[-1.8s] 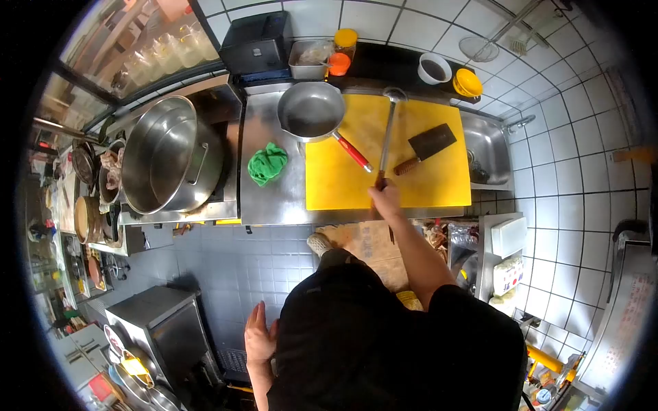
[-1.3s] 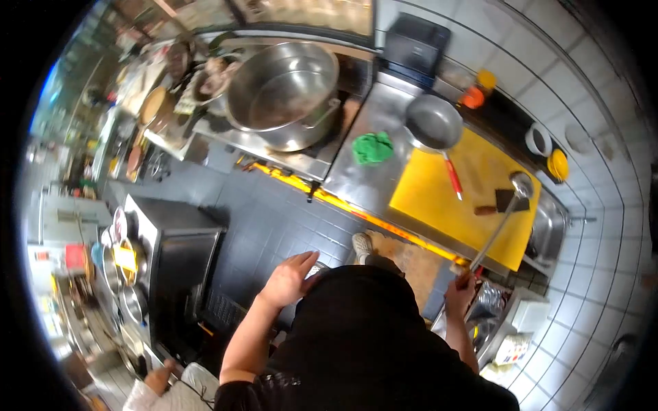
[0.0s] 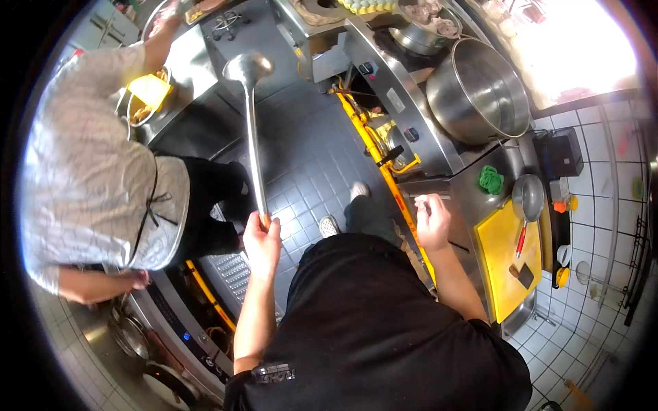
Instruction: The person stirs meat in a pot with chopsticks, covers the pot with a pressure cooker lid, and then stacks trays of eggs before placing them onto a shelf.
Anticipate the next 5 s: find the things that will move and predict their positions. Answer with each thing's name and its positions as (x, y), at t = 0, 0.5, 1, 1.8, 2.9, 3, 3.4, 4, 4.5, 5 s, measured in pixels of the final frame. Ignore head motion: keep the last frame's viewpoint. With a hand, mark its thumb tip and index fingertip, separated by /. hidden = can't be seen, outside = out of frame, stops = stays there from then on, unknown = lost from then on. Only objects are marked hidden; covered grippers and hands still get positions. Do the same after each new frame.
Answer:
long steel ladle with wooden handle: (253, 139) (326, 23) outside outside outside outside outside outside outside outside
pair of dark chopsticks: (427, 209) (409, 123) (412, 52) (435, 1) outside outside outside outside outside outside
left hand: (276, 218)/(271, 218) (306, 85)/(302, 75) outside outside outside outside outside outside outside outside
right hand: (420, 204)/(418, 200) (406, 124)/(406, 118) (408, 51)/(412, 45) (434, 5)/(438, 3) outside outside outside outside outside outside

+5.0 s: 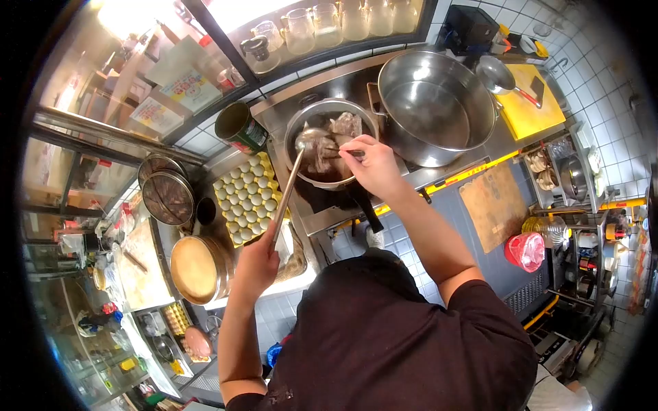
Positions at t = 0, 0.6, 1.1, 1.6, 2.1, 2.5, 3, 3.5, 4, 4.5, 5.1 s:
long steel ladle with wooden handle: (290, 185) (289, 175) (289, 195) (304, 182) (300, 189) (296, 186) (291, 190) (297, 185) (282, 186) (273, 197) (291, 191)
pair of dark chopsticks: (344, 153) (354, 150) (372, 157) (384, 151) (380, 152) (381, 159) (375, 138) (383, 131) (376, 303) (430, 229) (433, 179)
left hand: (274, 253)/(274, 221) (278, 249)/(276, 216) (262, 276)/(264, 240) (277, 278)/(274, 244) (287, 264)/(280, 234) (279, 268)/(273, 235) (283, 259)/(275, 230) (287, 257)/(279, 228) (272, 260)/(266, 233) (269, 273)/(260, 244) (295, 270)/(283, 245)
right hand: (343, 154)/(344, 149) (355, 149)/(354, 146) (377, 156)/(377, 153) (388, 149)/(389, 145) (381, 150)/(383, 148) (382, 158)/(381, 155) (381, 133)/(381, 133) (383, 127)/(386, 128) (375, 299)/(371, 293) (425, 224)/(422, 223) (474, 162)/(456, 158)

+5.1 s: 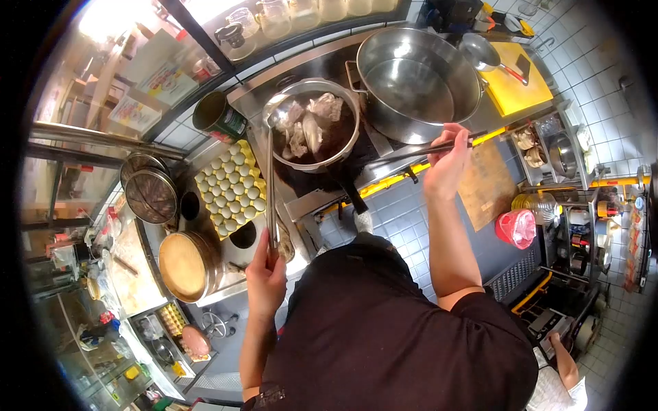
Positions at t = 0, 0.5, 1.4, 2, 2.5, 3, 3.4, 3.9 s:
long steel ladle with wooden handle: (270, 175) (284, 166) (284, 181) (292, 166) (282, 154) (263, 161) (279, 156) (264, 177)
pair of dark chopsticks: (422, 152) (369, 127) (354, 136) (386, 137) (357, 111) (362, 112) (354, 120) (354, 119)
left hand: (281, 258)/(266, 232) (293, 246)/(278, 220) (292, 266)/(275, 236) (285, 249)/(276, 218) (276, 226)/(272, 195) (262, 248)/(252, 215) (274, 227)/(270, 199) (257, 253)/(251, 220)
right hand: (464, 133)/(444, 129) (383, 131)/(380, 127) (378, 135)/(376, 135) (397, 142)/(395, 138) (353, 112)/(355, 107) (357, 114)/(358, 109) (354, 122)/(356, 120) (351, 119)/(351, 114)

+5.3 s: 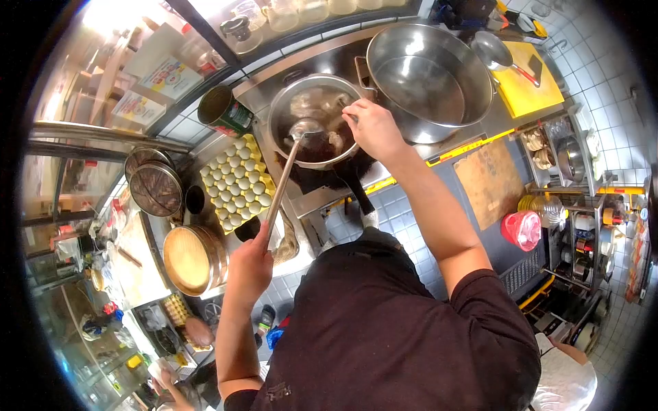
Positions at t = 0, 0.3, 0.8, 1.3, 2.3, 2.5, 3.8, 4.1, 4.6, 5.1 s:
long steel ladle with wooden handle: (283, 181) (278, 182) (278, 167) (266, 197) (277, 192) (283, 181) (278, 165) (284, 168) (282, 165) (290, 177)
pair of dark chopsticks: (349, 111) (353, 116) (357, 114) (359, 144) (378, 135) (376, 115) (372, 120) (362, 115) (372, 129) (358, 160)
left hand: (265, 255)/(266, 222) (260, 261)/(259, 228) (264, 246)/(261, 214) (249, 282)/(245, 247) (262, 282)/(256, 247) (275, 268)/(267, 234) (289, 256)/(274, 227) (289, 244)/(276, 217) (288, 253)/(276, 226) (297, 260)/(288, 239)
right hand: (346, 117)/(346, 114) (349, 119)/(349, 113) (356, 120)/(357, 113) (368, 143)/(370, 139) (379, 138)/(381, 134) (380, 124)/(382, 115) (371, 127)/(371, 119) (362, 122)/(361, 117) (369, 133)/(367, 124) (382, 213)/(368, 199)

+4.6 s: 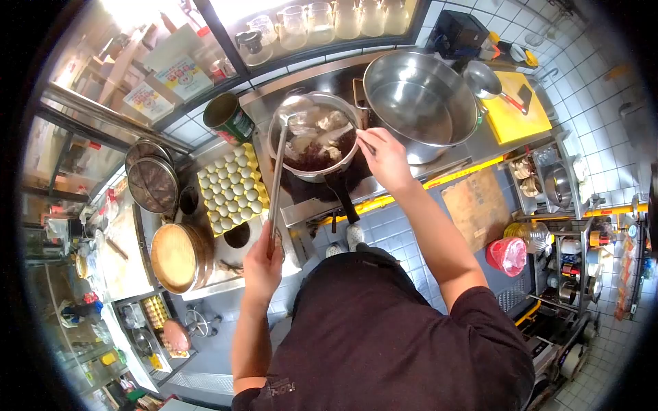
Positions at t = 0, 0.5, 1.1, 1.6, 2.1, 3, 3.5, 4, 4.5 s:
long steel ladle with wooden handle: (279, 169) (284, 184) (284, 146) (512, 168) (543, 138) (516, 98) stops
pair of dark chopsticks: (362, 140) (348, 167) (428, 177) (551, 227) (559, 220) (561, 124) (524, 97) stops
left hand: (275, 249)/(267, 221) (282, 262)/(276, 239) (315, 250)/(297, 226) (516, 224)/(516, 199) (548, 171)/(546, 154) (543, 143)/(542, 134) (511, 213)/(501, 215) (496, 252)/(490, 260) (373, 209)/(351, 222)
right hand: (359, 143)/(358, 135) (366, 217)/(354, 202) (438, 219)/(443, 207) (546, 245)/(552, 240) (553, 238)/(558, 233) (565, 142)/(565, 133) (534, 109)/(527, 105) (545, 104)/(542, 92) (558, 157)/(557, 144)

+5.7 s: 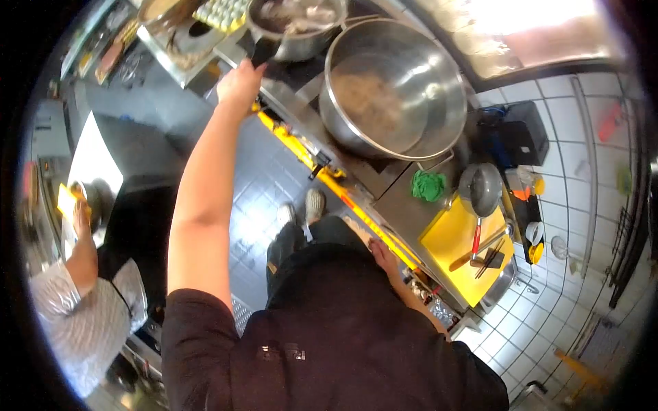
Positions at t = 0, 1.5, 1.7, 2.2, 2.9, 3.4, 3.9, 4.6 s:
pressure cooker lid with black handle: hidden (318, 143) (302, 153) (213, 211) (267, 52) outside hidden (228, 42)
pressure cooker pot with black handle: (296, 23) hidden hidden (306, 8) stops
left hand: (265, 65)/(245, 68) (276, 274)/(259, 270) (274, 274)/(259, 271) (221, 279)/(221, 280) (198, 131)/(202, 124) (278, 125)/(313, 101) (177, 15)/(214, 3) (197, 166)/(194, 161)
right hand: (371, 247)/(370, 241) (323, 163)/(325, 168) (310, 182)/(313, 186) (259, 261)/(263, 254) (280, 185)/(292, 170) (281, 111)/(304, 105) (300, 147)/(315, 125) (439, 191)/(443, 186)

